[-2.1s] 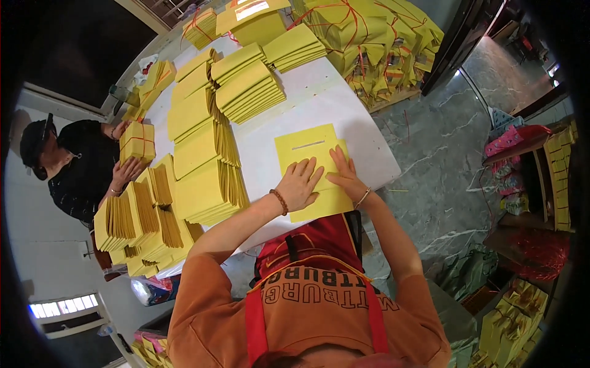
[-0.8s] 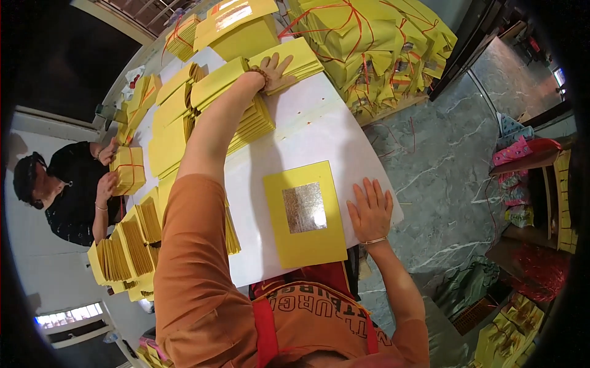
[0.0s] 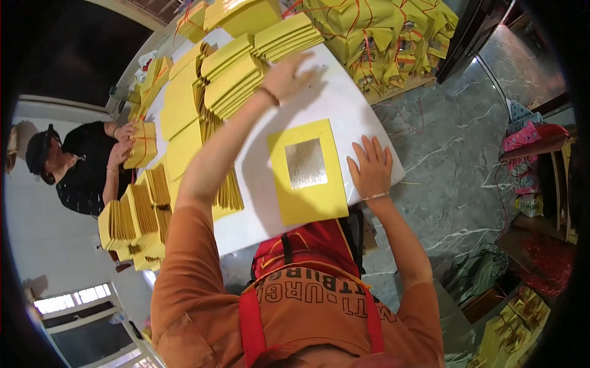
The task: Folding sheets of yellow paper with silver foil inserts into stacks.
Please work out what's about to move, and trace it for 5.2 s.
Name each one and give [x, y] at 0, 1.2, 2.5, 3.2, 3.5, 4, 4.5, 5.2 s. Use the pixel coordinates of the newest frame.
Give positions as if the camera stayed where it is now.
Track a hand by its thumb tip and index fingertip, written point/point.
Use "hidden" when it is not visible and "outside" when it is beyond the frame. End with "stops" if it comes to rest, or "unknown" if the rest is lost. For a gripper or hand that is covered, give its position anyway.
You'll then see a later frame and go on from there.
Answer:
bunch of yellow sheets with silver foil: [307, 170] [308, 157] [319, 161] [320, 156] [316, 159] stops
left hand: [315, 73]/[313, 53] [307, 160]/[312, 165] [306, 158]/[314, 164] [319, 162]/[317, 158] [311, 163]/[308, 153] [320, 164]/[312, 150] [312, 163]/[306, 144] [308, 162]/[299, 145]
right hand: [351, 160]/[357, 145] [309, 193]/[318, 162] [327, 168]/[325, 158] [318, 178]/[318, 162] [311, 188]/[316, 164] [312, 204]/[324, 159] [303, 209]/[321, 159] [302, 209]/[323, 160]

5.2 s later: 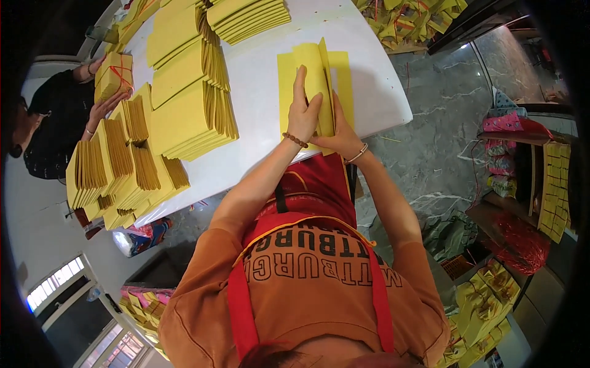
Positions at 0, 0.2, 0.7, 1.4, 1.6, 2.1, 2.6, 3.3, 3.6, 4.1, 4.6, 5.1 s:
left hand: [319, 91]/[309, 73] [330, 97]/[321, 78] [329, 99]/[320, 81] [320, 95]/[321, 91] [320, 93]/[321, 95] [330, 94]/[322, 78] [326, 94]/[319, 80] [325, 96]/[321, 80] [321, 93]/[320, 88] [327, 92]/[319, 68] [317, 96]/[325, 81] [335, 89]/[326, 82]

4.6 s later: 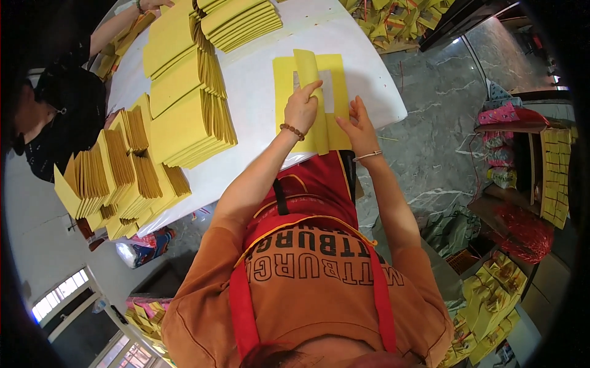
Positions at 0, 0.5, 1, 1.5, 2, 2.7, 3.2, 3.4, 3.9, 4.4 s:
left hand: [313, 99]/[320, 84] [330, 91]/[321, 85] [327, 91]/[320, 85] [314, 92]/[314, 92] [323, 93]/[318, 82] [317, 95]/[316, 93] [323, 94]/[319, 82] [321, 94]/[317, 83] [314, 95]/[314, 86] [315, 86]/[298, 69]
right hand: [336, 118]/[350, 98] [322, 126]/[335, 96] [310, 133]/[333, 96] [305, 139]/[332, 98] [301, 142]/[331, 97] unknown

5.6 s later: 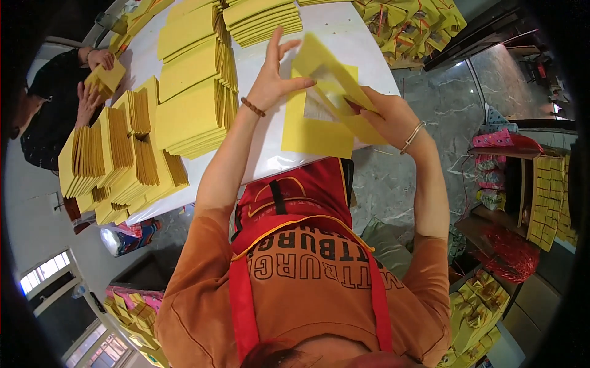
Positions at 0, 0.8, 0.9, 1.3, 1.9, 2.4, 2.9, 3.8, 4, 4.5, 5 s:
bunch of yellow sheets with silver foil: [338, 89] [325, 81] [328, 86] [338, 80] [345, 108] [329, 125] [329, 107] [326, 109] stops
left hand: [308, 74]/[276, 29] [284, 83]/[277, 65] [284, 86]/[283, 72] [281, 75]/[273, 57] [303, 116]/[324, 105] [298, 143]/[309, 135] [299, 122]/[296, 125] [299, 119]/[303, 104] [300, 116]/[302, 102] [342, 117]/[346, 91] [334, 127]/[342, 103]
right hand: [363, 112]/[359, 91] [369, 97]/[372, 75] [364, 103]/[364, 87] [379, 86]/[374, 80] [377, 125]/[375, 113] [360, 145]/[357, 135] [358, 117]/[361, 112] [355, 116]/[359, 106] [355, 115]/[359, 106] [355, 115]/[357, 108] [329, 125]/[339, 103]

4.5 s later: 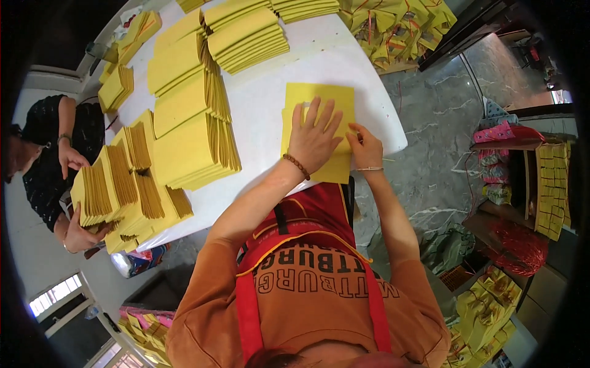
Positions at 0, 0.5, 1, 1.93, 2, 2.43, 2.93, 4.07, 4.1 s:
bunch of yellow sheets with silver foil: [318, 127] [318, 131] [318, 129] [335, 132] [333, 131] [330, 129] [320, 132] outside outside
left hand: [337, 139]/[338, 112] [330, 149]/[336, 123] [314, 131]/[310, 106] [345, 140]/[343, 118] [343, 139]/[340, 118] [340, 139]/[339, 118] [331, 145]/[327, 121] outside outside
right hand: [350, 135]/[352, 127] [324, 148]/[332, 125] [312, 154]/[318, 128] [333, 158]/[343, 129] [332, 158]/[342, 130] [328, 158]/[338, 129] [317, 162]/[322, 133] [360, 39]/[349, 37] [355, 34]/[344, 33]

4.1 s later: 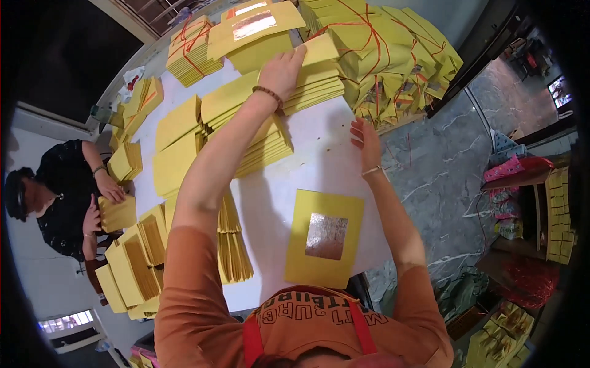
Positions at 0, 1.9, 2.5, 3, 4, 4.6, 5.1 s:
bunch of yellow sheets with silver foil: [309, 53] [355, 195] [359, 172] [358, 176] [355, 164] [336, 74] [306, 72]
stack of folded yellow paper: [313, 85] [358, 165] [360, 152] [359, 154] [355, 143] [335, 79] [311, 80]
left hand: [295, 69]/[301, 52] [296, 150]/[323, 133] [340, 178]/[329, 130] [338, 174]/[328, 141] [337, 173]/[330, 136] [321, 196]/[315, 177] [322, 202]/[318, 185]
right hand: [368, 123]/[356, 118] [366, 191]/[385, 153] [373, 177]/[391, 142] [382, 176]/[394, 133] [370, 170]/[369, 148] [359, 83]/[357, 83] [328, 72]/[332, 77]

